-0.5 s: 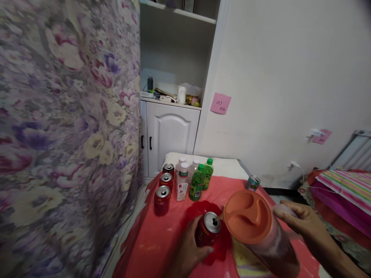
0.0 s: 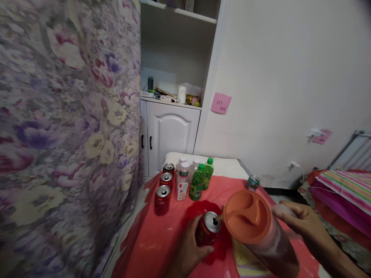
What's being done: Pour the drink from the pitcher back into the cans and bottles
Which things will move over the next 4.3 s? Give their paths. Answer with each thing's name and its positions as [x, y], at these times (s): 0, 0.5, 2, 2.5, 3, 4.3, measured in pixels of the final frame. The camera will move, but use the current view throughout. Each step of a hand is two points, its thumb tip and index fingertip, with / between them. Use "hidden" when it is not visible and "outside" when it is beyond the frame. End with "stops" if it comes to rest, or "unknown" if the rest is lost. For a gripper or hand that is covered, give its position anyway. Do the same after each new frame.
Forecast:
clear pitcher with orange lid: [260, 234] [259, 235] hidden [256, 208] stops
left hand: [209, 250]/[206, 214] [207, 251]/[205, 215] [208, 246]/[203, 214] [209, 242]/[203, 213] [207, 245]/[202, 215] [209, 242]/[205, 215]

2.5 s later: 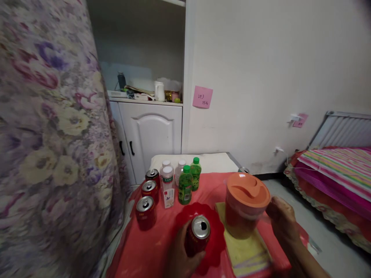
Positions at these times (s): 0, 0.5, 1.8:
right hand: [272, 197]/[274, 210] [271, 201]/[275, 216] [225, 261]/[222, 236]

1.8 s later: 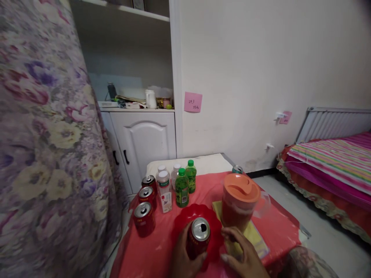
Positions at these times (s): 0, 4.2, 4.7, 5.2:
red drink can: [198, 237] [253, 181] stops
left hand: [200, 252]/[193, 224] [176, 230]/[172, 235] [167, 237]/[162, 240] [153, 226]/[135, 218]
right hand: [223, 255]/[220, 232] [255, 188]/[255, 186] [258, 205]/[254, 202] [257, 204]/[255, 202]

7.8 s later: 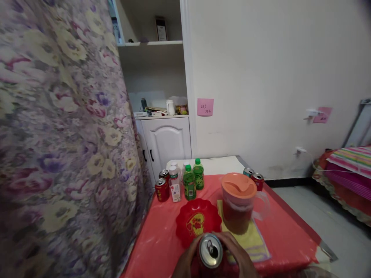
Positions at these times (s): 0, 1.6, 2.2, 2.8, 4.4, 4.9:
clear pitcher with orange lid: [238, 203] [236, 203] [236, 212] [231, 224] [229, 226] [228, 225]
red drink can: [210, 259] [190, 216] [192, 218] [193, 221] stops
right hand: outside/[212, 236] [255, 192]/[259, 204] [253, 194]/[264, 208] [241, 200]/[258, 212] [233, 201]/[249, 212] [232, 199]/[252, 209]

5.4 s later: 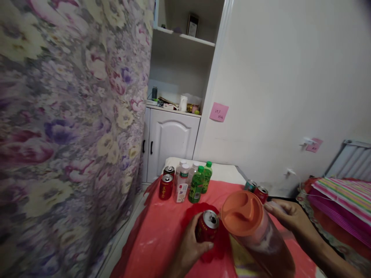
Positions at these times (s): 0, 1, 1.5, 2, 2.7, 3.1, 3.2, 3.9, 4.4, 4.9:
right hand: [264, 205]/[280, 216] [264, 204]/[277, 218] [264, 203]/[272, 216] [264, 202]/[274, 215] [264, 202]/[279, 214] [264, 202]/[278, 215] [263, 202]/[278, 214] [262, 202]/[278, 215] [261, 203]/[275, 215] [260, 204]/[274, 216]

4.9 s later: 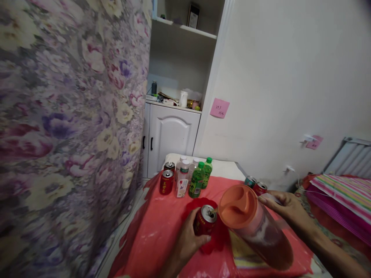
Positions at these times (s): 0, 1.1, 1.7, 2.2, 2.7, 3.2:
clear pitcher with orange lid: [254, 225] [250, 226] [253, 201] [251, 205] stops
right hand: [259, 198]/[273, 210] [261, 198]/[277, 214] [280, 193]/[284, 207] [277, 201]/[279, 215] [273, 211]/[271, 208] [271, 245]/[269, 240]

